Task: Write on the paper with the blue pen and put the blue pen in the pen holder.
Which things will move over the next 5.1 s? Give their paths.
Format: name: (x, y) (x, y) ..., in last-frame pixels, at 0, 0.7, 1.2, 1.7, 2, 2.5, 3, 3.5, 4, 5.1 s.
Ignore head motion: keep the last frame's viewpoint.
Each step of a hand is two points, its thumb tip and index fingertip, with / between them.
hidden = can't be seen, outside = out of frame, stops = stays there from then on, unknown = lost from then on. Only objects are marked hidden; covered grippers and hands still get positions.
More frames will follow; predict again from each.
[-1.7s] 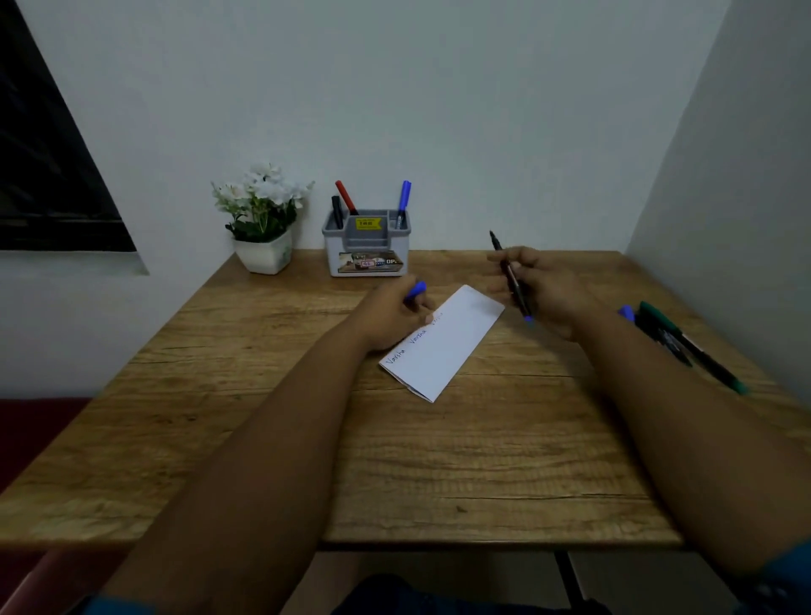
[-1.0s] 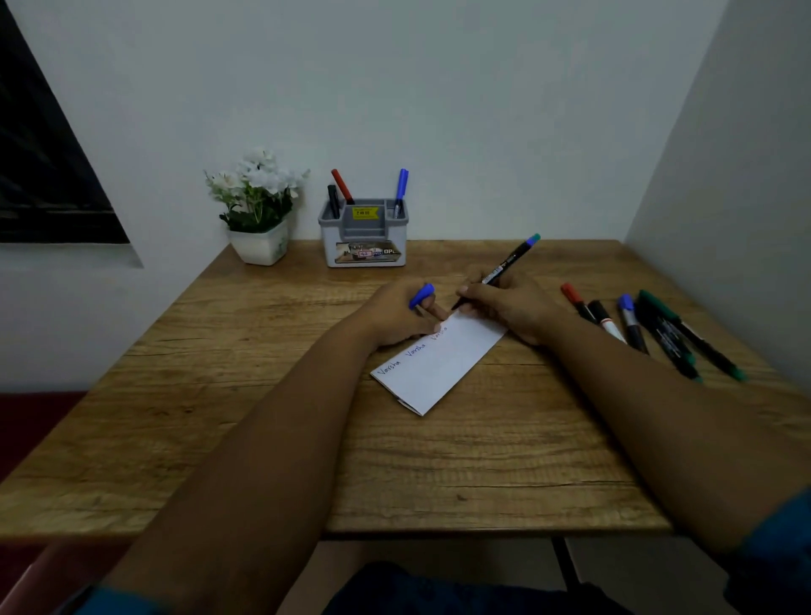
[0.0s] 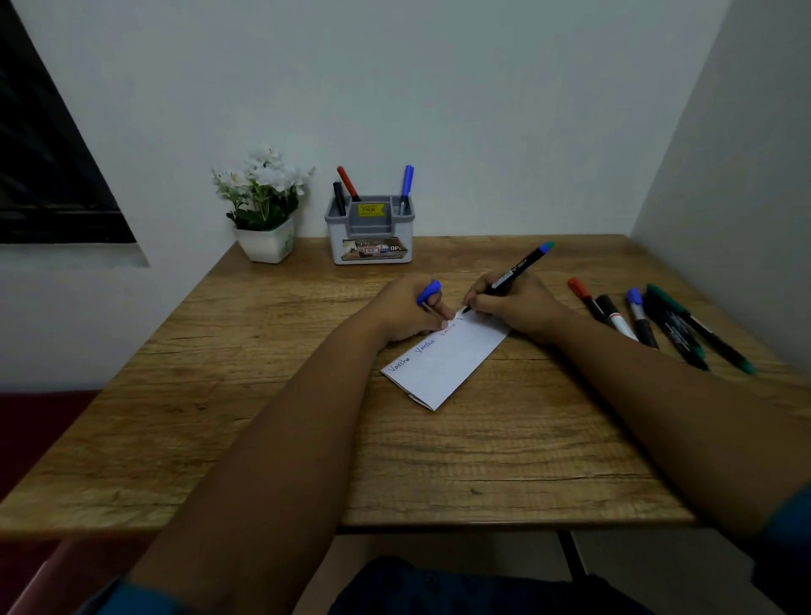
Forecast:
thin blue pen: (509, 275) (506, 277) (510, 275) (510, 268) (509, 269) (509, 268) (511, 267) (513, 247) (500, 269) (383, 252)
thin blue pen cap: (428, 292) (428, 292) (427, 293) (433, 294) (435, 294) (436, 294) (435, 294) (425, 280) (435, 285) (363, 222)
left hand: (440, 326)/(433, 307) (440, 326)/(432, 307) (440, 326)/(432, 306) (440, 324)/(438, 308) (439, 326)/(440, 309) (440, 324)/(442, 308) (441, 323)/(445, 309) (448, 303)/(428, 295) (448, 306)/(437, 304) (383, 226)/(360, 210)
right hand: (474, 301)/(467, 304) (470, 303)/(466, 306) (475, 295)/(473, 301) (476, 296)/(472, 300) (476, 299)/(472, 300) (477, 297)/(472, 299) (477, 294)/(475, 296) (484, 237)/(471, 254) (475, 261)/(472, 273) (393, 262)/(395, 257)

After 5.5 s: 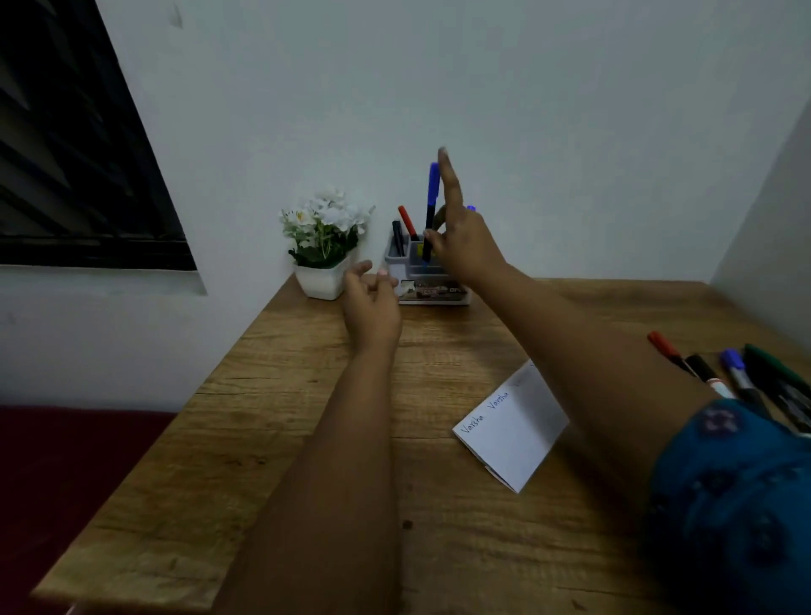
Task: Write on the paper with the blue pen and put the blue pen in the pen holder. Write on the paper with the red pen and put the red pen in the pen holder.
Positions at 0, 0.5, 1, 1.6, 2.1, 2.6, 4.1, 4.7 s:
thin blue pen: (431, 213) (412, 245) stops
thin blue pen cap: (433, 183) (406, 232) stops
thin red pen: (670, 353) (670, 353) (679, 362) (600, 353) (527, 345) hidden (641, 324) (604, 318)
red pen cap: (660, 342) (660, 342) hidden hidden (520, 342) hidden hidden hidden
left hand: (380, 271)/(373, 264) (413, 276)/(400, 267) (552, 319)/(536, 339) (537, 320)/(527, 339) (537, 313)/(521, 338) (539, 315)/(520, 353) (507, 323)/(501, 338) (528, 375)/(532, 362)
right hand: (432, 231)/(449, 151) (465, 233)/(437, 187) (664, 341)/(679, 345) (535, 333)/(531, 348) (531, 332)/(521, 349) (525, 348)/(515, 347) (594, 315)/(603, 324) (561, 320)/(542, 336)

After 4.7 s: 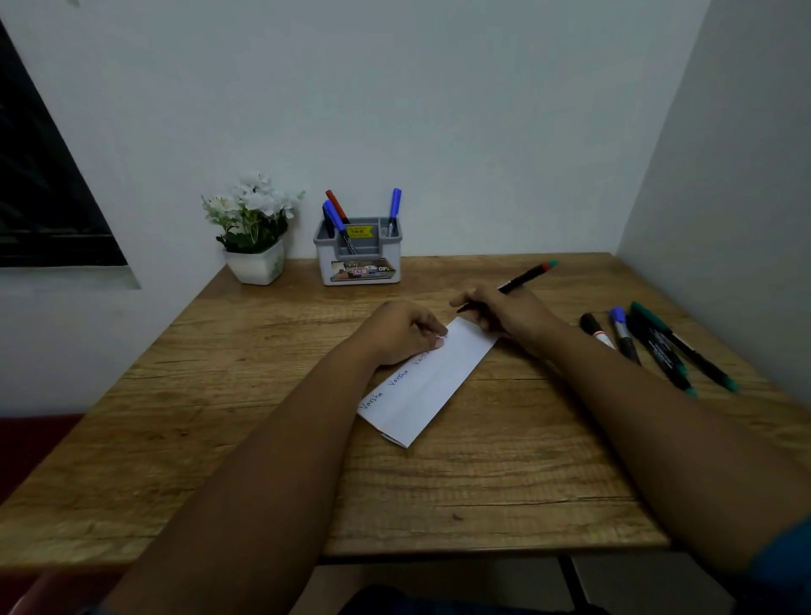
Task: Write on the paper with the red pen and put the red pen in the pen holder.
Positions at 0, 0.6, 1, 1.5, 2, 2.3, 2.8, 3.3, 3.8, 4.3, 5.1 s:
thin red pen: (509, 285) (484, 290) (486, 289) (488, 289) (489, 288) (492, 286) (491, 288) (494, 284) (492, 285) (479, 289) (463, 278)
left hand: (443, 340)/(448, 329) (444, 340)/(446, 329) (443, 340)/(445, 328) (441, 340)/(446, 324) (441, 340)/(446, 324) (441, 341)/(448, 322) (441, 340)/(448, 322) (442, 339)/(449, 320) (442, 338)/(449, 320) (399, 294)/(392, 267) (421, 298)/(425, 280)
right hand: (469, 288)/(455, 304) (456, 314)/(454, 317) (458, 313)/(456, 316) (459, 310)/(458, 315) (462, 311)/(460, 314) (468, 305)/(462, 311) (466, 306)/(461, 312) (469, 304)/(467, 313) (467, 306)/(465, 312) (456, 277)/(449, 286) (466, 265)/(464, 275)

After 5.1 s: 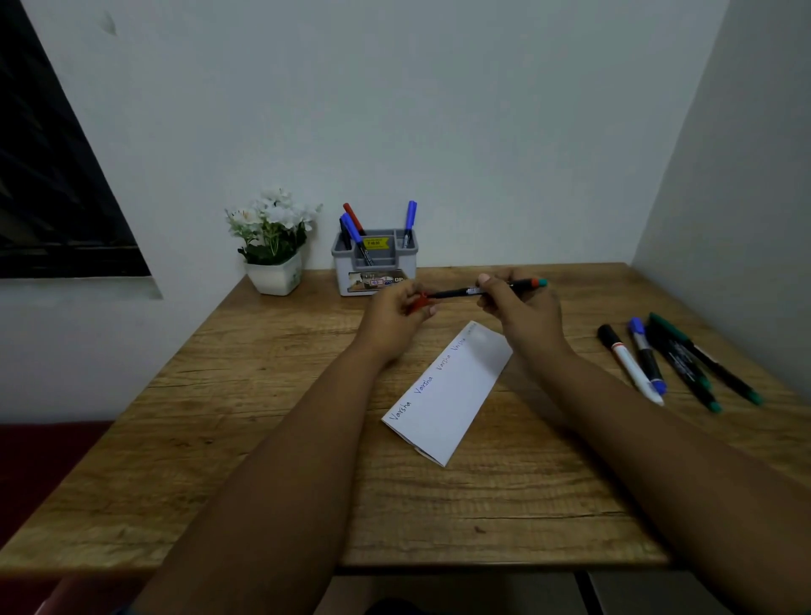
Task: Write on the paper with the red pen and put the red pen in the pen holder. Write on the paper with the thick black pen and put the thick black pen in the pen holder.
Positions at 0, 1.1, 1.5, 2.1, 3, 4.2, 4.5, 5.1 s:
thin red pen: (484, 290) (415, 295) (410, 239) (406, 214) (399, 232) stops
red pen cap: (419, 302) (415, 233) (413, 209) (405, 200) (398, 228) stops
thick black marker with white barrel: (630, 364) (630, 364) hidden hidden (633, 371) (470, 314) (467, 321) (465, 320)
black marker cap: (608, 336) (608, 336) hidden hidden hidden (449, 306) (450, 308) (453, 314)
left hand: (438, 309)/(442, 291) (390, 260)/(388, 249) (345, 244)/(333, 234) (380, 270)/(363, 259) (467, 311)/(473, 304) (459, 302)/(470, 310) (461, 304)/(469, 317) (458, 317)/(465, 317)
right hand: (483, 276)/(482, 286) (426, 291)/(418, 307) (402, 262)/(406, 227) (405, 240)/(408, 165) (616, 334)/(604, 324) (462, 310)/(461, 311) stops

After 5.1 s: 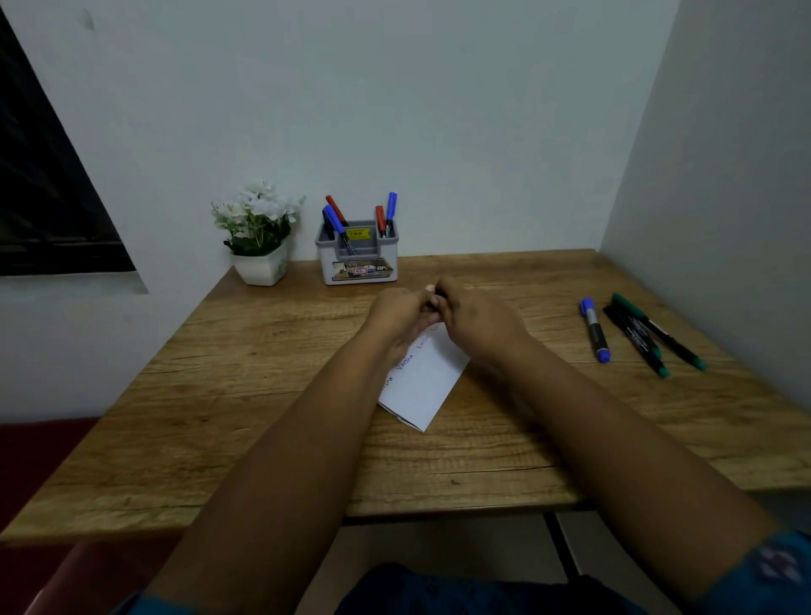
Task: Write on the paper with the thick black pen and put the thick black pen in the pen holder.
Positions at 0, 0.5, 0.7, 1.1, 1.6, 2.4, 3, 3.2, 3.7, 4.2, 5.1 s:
folded white paper: (424, 379) (424, 379) (424, 379) (424, 379) (429, 372) (432, 357) stops
thick black marker with white barrel: (438, 298) (436, 296) (436, 305) (480, 310) (436, 308) (445, 344) (446, 343) (447, 341) (449, 337) (452, 338) (474, 301)
black marker cap: (431, 297) (428, 292) (415, 290) (370, 335) (382, 340) hidden hidden hidden hidden hidden hidden
left hand: (436, 300)/(442, 299) (428, 278)/(438, 290) (406, 277)/(415, 284) (393, 329)/(411, 328) (412, 374)/(423, 350) (399, 389)/(426, 342) (399, 390)/(425, 342) (399, 391)/(425, 345) (399, 389)/(423, 343) (399, 389)/(425, 343) (407, 360)/(420, 323)
right hand: (436, 294)/(441, 299) (435, 298)/(431, 299) (430, 305)/(435, 299) (466, 280)/(454, 281) (420, 336)/(417, 340) (419, 378)/(412, 376) (421, 376)/(413, 373) (422, 374)/(413, 372) (422, 369)/(414, 367) (423, 373)/(416, 369) (436, 314)/(437, 315)

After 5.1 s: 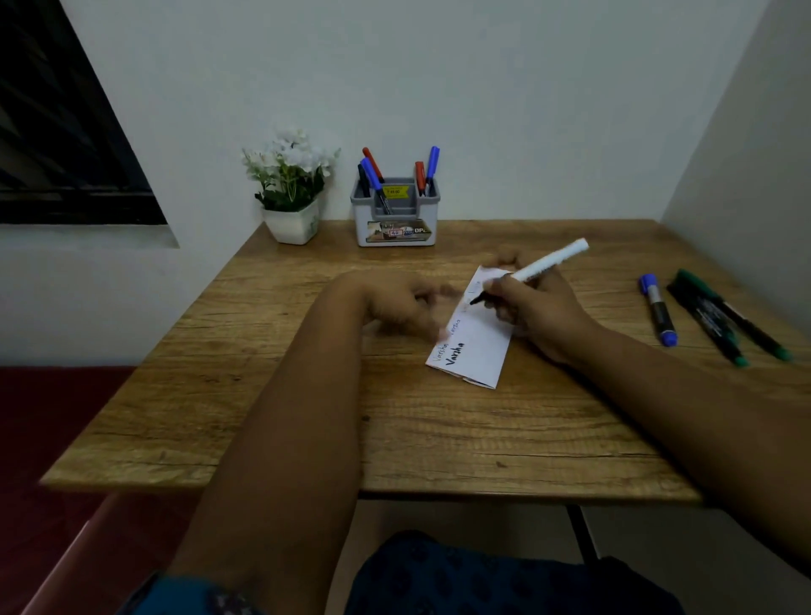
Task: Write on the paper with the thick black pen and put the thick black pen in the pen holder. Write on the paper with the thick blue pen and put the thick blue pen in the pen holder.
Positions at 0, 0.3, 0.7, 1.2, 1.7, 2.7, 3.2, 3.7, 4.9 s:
thick black marker with white barrel: (532, 269) (527, 266) (496, 271) (492, 264) (459, 245) (395, 129) (384, 176) stops
black marker cap: hidden (420, 243) (441, 248) (448, 245) (421, 229) (396, 103) (381, 172) stops
thick blue marker: (658, 309) (658, 309) (658, 309) (658, 309) (658, 309) (658, 309) (658, 309) (658, 309) (570, 258)
thick blue marker cap: (648, 283) (648, 283) (648, 283) (648, 283) (648, 283) (648, 283) (648, 283) (648, 283) (446, 250)
left hand: (447, 330)/(461, 291) (426, 230)/(446, 224) (443, 235)/(465, 230) (448, 234)/(470, 230) (416, 210)/(429, 208) (366, 211)/(363, 210) (380, 211)/(375, 210) (505, 255)/(496, 267) (478, 251)/(461, 264)
right hand: (484, 282)/(484, 283) (508, 240)/(489, 253) (483, 269)/(486, 263) (486, 268)/(487, 256) (454, 247)/(450, 232) (404, 143)/(396, 82) (424, 156)/(397, 121) (633, 259)/(640, 253) (547, 243)/(537, 205)

